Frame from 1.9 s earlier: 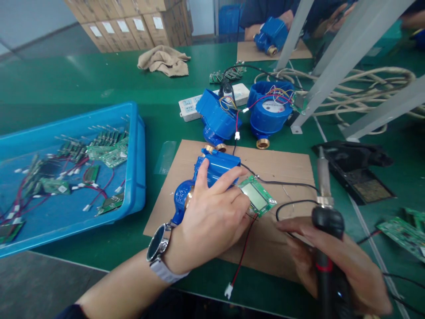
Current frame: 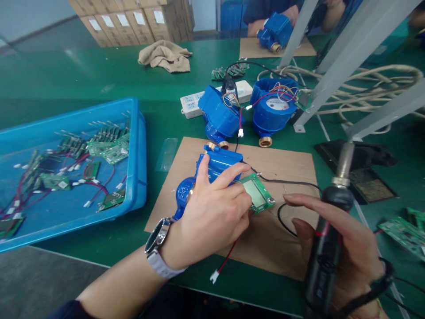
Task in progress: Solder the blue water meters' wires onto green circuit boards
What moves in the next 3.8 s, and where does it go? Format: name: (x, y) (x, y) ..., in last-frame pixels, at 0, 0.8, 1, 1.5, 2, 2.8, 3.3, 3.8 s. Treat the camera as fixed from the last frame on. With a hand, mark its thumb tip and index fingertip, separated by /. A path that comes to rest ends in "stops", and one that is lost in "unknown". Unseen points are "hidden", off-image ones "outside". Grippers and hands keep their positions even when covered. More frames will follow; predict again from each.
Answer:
black soldering iron: (333, 213) (301, 261) (295, 259) (290, 258) (287, 257) (301, 262) hidden hidden
blue water meter: (211, 175) (211, 172) (210, 172) (211, 172) (211, 172) (211, 172) (208, 176) (216, 185)
left hand: (246, 204)/(244, 211) (248, 204)/(243, 211) (248, 203)/(243, 210) (247, 204)/(242, 210) (248, 204)/(242, 209) (247, 203)/(243, 210) (250, 204)/(246, 210) (219, 195)/(216, 154)
right hand: (291, 219)/(295, 201) (303, 265)/(306, 282) (298, 259)/(298, 274) (295, 257)/(296, 280) (292, 259)/(288, 274) (302, 263)/(307, 283) unknown

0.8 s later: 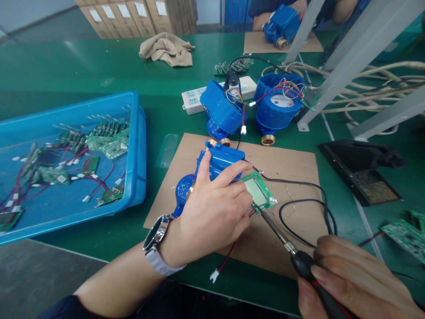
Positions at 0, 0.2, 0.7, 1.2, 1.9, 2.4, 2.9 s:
black soldering iron: (302, 263) (296, 261) (292, 259) (289, 259) (302, 264) hidden hidden
blue water meter: (212, 169) (211, 170) (212, 169) (212, 170) (212, 169) (209, 173) (217, 184)
left hand: (249, 203)/(244, 210) (249, 202)/(244, 209) (249, 203)/(243, 209) (249, 203)/(243, 208) (249, 202)/(244, 209) (252, 203)/(247, 210) (220, 193)/(218, 151)
right hand: (304, 266)/(308, 284) (299, 261)/(300, 277) (296, 259)/(297, 282) (293, 261)/(289, 276) (304, 265)/(309, 286) unknown

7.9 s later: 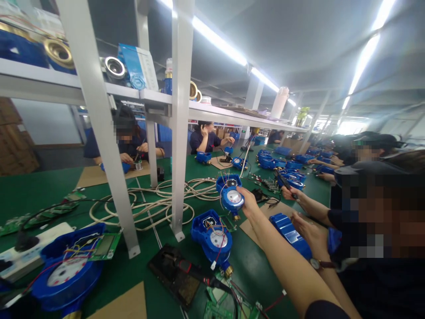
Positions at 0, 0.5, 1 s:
blue water meter with loose wires: (232, 198) (257, 192) hidden
right hand: (239, 185)/(236, 185) (271, 172)/(264, 174) unknown

